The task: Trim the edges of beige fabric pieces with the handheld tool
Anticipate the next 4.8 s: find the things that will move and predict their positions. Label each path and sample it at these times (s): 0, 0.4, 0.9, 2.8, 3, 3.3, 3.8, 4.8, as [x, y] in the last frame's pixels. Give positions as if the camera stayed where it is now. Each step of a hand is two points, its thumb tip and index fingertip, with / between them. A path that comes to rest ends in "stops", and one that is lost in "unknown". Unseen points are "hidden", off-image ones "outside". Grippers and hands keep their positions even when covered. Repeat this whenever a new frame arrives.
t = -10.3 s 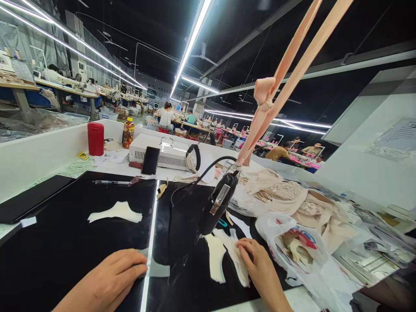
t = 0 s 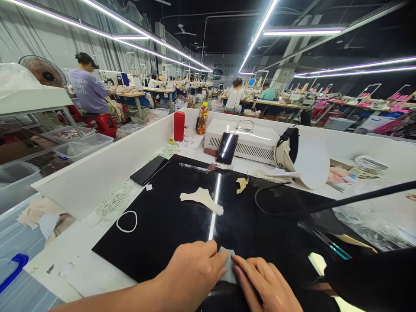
translucent gray fabric piece: [228, 266] [228, 263] [231, 254] hidden [238, 275] [243, 283] [241, 280] [240, 278]
black handheld cutting tool: [373, 279] [373, 279] [373, 279] [370, 228] [343, 226] [345, 233] [322, 233] [323, 232]
left hand: [220, 264]/[221, 265] [229, 269]/[223, 260] [238, 278]/[236, 271] unknown
right hand: [239, 274]/[232, 256] [238, 275]/[232, 257] [238, 274]/[232, 256] [339, 234]/[341, 223] [302, 229]/[322, 218] [285, 224]/[310, 215] [272, 224]/[296, 216] [274, 222]/[294, 212]

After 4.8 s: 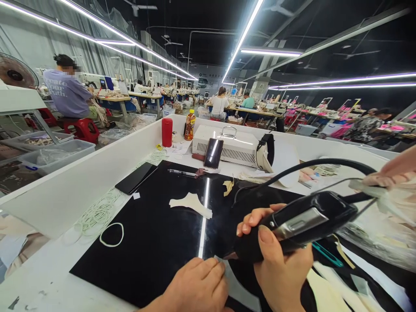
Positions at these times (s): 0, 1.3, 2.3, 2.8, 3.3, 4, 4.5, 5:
translucent gray fabric piece: [231, 281] [232, 282] [230, 282] [236, 283] [219, 264] [219, 265] [218, 265] [222, 279]
black handheld cutting tool: [296, 225] [319, 230] [382, 284] [379, 281] [385, 282] [381, 283] [395, 297] [370, 287]
left hand: outside/[221, 281] outside/[228, 282] outside/[229, 285] outside/[239, 292] outside/[251, 304] outside/[248, 301] outside/[248, 300] [204, 293]/[211, 268]
right hand: [257, 220]/[273, 210] [274, 225]/[287, 216] [324, 270]/[336, 255] [322, 269]/[333, 254] [326, 268]/[338, 253] [318, 267]/[330, 252] [334, 285]/[340, 262] [313, 276]/[328, 251]

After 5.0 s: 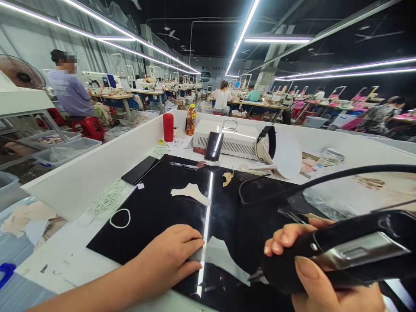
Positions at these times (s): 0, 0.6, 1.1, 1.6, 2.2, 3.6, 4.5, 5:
translucent gray fabric piece: [218, 257] [203, 255] [200, 252] [203, 257] [204, 256] [207, 256] [204, 253] [209, 260]
black handheld cutting tool: [344, 255] [262, 215] [254, 219] [248, 215] [248, 213] [243, 207] [233, 210] [239, 211]
left hand: [202, 268]/[208, 247] [187, 255]/[193, 251] [188, 270]/[192, 257] [188, 271]/[193, 255] [188, 250]/[189, 245] [188, 264]/[192, 261] [178, 252]/[189, 246] unknown
right hand: [292, 245]/[309, 226] [223, 216]/[240, 200] [216, 225]/[235, 203] [213, 215]/[228, 202] [213, 215]/[228, 202] [211, 207]/[224, 198] [202, 209]/[220, 198] [209, 221]/[229, 207]

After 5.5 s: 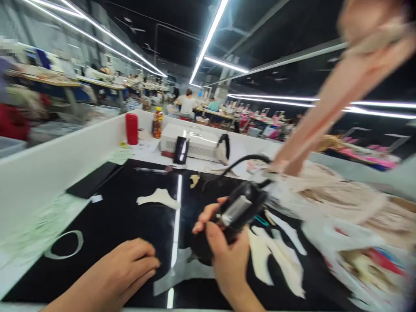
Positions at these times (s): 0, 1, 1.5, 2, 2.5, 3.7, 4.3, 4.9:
translucent gray fabric piece: [184, 269] [183, 267] [183, 269] [178, 271] [169, 280] [175, 259] stops
black handheld cutting tool: [232, 217] [229, 211] [227, 212] [224, 219] [219, 229] [224, 202] [227, 203] [230, 211]
left hand: [153, 264]/[161, 267] [168, 306]/[190, 252] [167, 308]/[189, 252] [163, 311]/[191, 245] [166, 309]/[190, 252] [183, 295]/[186, 244] [183, 295]/[188, 244] [182, 293]/[187, 240]
right hand: [203, 219]/[219, 206] [201, 216]/[213, 203] [198, 217]/[210, 205] [196, 224]/[206, 209] [189, 237]/[198, 217] [200, 204]/[214, 195] [203, 204]/[214, 198] [202, 215]/[214, 203]

